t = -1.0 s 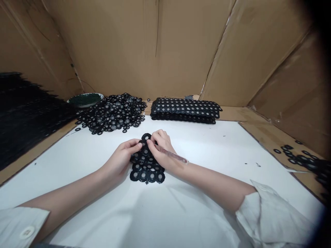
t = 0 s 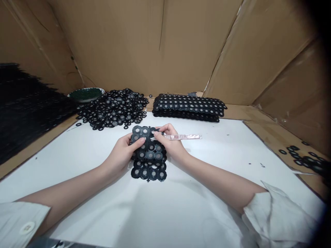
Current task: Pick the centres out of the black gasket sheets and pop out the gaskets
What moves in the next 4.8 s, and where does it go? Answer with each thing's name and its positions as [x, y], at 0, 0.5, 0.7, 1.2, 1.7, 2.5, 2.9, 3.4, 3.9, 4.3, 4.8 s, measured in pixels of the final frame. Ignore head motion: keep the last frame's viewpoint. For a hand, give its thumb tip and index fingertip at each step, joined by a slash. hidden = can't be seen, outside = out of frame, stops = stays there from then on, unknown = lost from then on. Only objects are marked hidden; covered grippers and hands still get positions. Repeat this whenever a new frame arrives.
pink pointed picking tool: [177, 137] [177, 139] [176, 143] [176, 137] [177, 135] [175, 146] [179, 136] [178, 141] [177, 140] [177, 139] [176, 155]
right hand: [157, 132]/[161, 132] [155, 134]/[159, 128] [153, 137]/[157, 129] [154, 132]/[157, 129] [155, 130]/[157, 129] [153, 136]/[156, 126] [156, 130]/[159, 128] [154, 134]/[155, 134] [153, 134]/[152, 140] [152, 133]/[151, 142] [151, 141]/[155, 148]

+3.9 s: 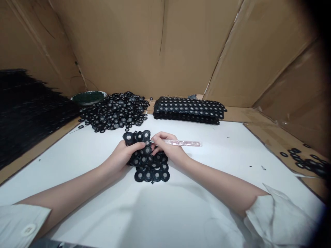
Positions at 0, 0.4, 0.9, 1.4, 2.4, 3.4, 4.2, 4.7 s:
black rubber gasket sheet: [148, 158] [148, 158] [149, 159] [149, 157] [151, 162] [151, 159] [152, 164] [151, 159]
pink pointed picking tool: [177, 143] [177, 141] [177, 157] [182, 148] [177, 147] [177, 141] [170, 146] [178, 139]
left hand: [148, 142]/[150, 141] [150, 143]/[150, 141] [149, 145]/[150, 144] [149, 142]/[151, 140] [146, 142]/[147, 144] [142, 141]/[143, 137] [151, 148]/[149, 152] [142, 143]/[148, 140]
right hand: [153, 136]/[152, 142] [152, 136]/[152, 144] [151, 143]/[156, 150] [158, 135]/[159, 146] [153, 139]/[154, 138] [155, 135]/[156, 135] [152, 140]/[154, 137] [157, 138]/[157, 134]

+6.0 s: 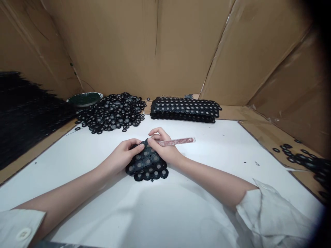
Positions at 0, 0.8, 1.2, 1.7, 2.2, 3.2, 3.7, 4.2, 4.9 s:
black rubber gasket sheet: [147, 162] [147, 161] [146, 162] [146, 162] [146, 164] [146, 156] [141, 153] [173, 155] [160, 129]
pink pointed picking tool: [172, 142] [174, 139] [173, 140] [171, 140] [172, 145] [175, 133] [173, 125] stops
left hand: [147, 144]/[146, 150] [143, 142]/[143, 140] [145, 140]/[145, 145] [145, 141]/[144, 148] [144, 142]/[145, 149] [132, 135]/[134, 129] [112, 120]/[116, 118] [136, 119]/[137, 119] [127, 80]/[130, 84]
right hand: [150, 140]/[150, 137] [152, 134]/[156, 134] [152, 135]/[157, 142] [149, 138]/[156, 144] [148, 141]/[154, 146] [177, 124]/[176, 126] [148, 145]/[145, 137] [179, 149]/[178, 148] [141, 91]/[144, 100]

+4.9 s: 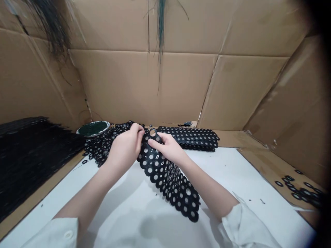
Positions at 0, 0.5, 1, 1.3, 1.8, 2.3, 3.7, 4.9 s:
black rubber gasket sheet: [167, 176] [161, 175] [161, 177] [163, 188] [162, 193] [162, 190] stops
left hand: [139, 131]/[140, 132] [123, 126]/[125, 126] [144, 138]/[146, 142] [140, 153]/[143, 155] [143, 173]/[148, 171] [138, 162]/[138, 170] [143, 174]/[148, 170] [116, 157]/[119, 157]
right hand: [150, 141]/[152, 146] [149, 142]/[150, 147] [153, 141]/[150, 142] [147, 164]/[148, 168] [145, 171]/[147, 174] [147, 168]/[148, 171] [148, 167]/[149, 168] [147, 173]/[151, 170]

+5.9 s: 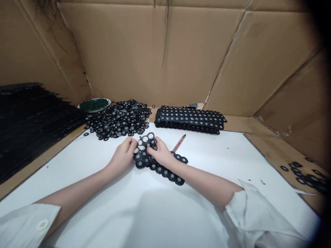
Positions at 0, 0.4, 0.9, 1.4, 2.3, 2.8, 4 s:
left hand: [136, 140]/[137, 146] [142, 150]/[145, 148] [146, 151]/[145, 148] [140, 146]/[144, 145] [143, 150]/[144, 150] [139, 146]/[141, 145] [122, 102]/[118, 102]
right hand: [147, 147]/[148, 142] [143, 150]/[144, 151] [146, 147]/[142, 150] [144, 150]/[146, 151] [143, 150]/[143, 151] [145, 145]/[145, 147] [147, 144]/[149, 148]

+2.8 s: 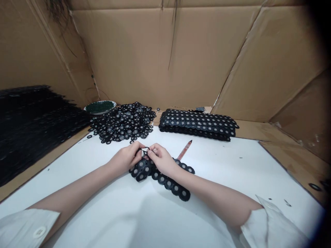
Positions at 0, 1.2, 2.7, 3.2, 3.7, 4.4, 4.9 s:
left hand: [141, 152]/[144, 150] [127, 104]/[123, 105] unknown
right hand: [148, 151]/[148, 153] [151, 151]/[152, 154] [146, 161]/[149, 149] [151, 155]/[153, 144] [150, 153]/[152, 150] [147, 155]/[140, 159] [146, 159]/[141, 164]

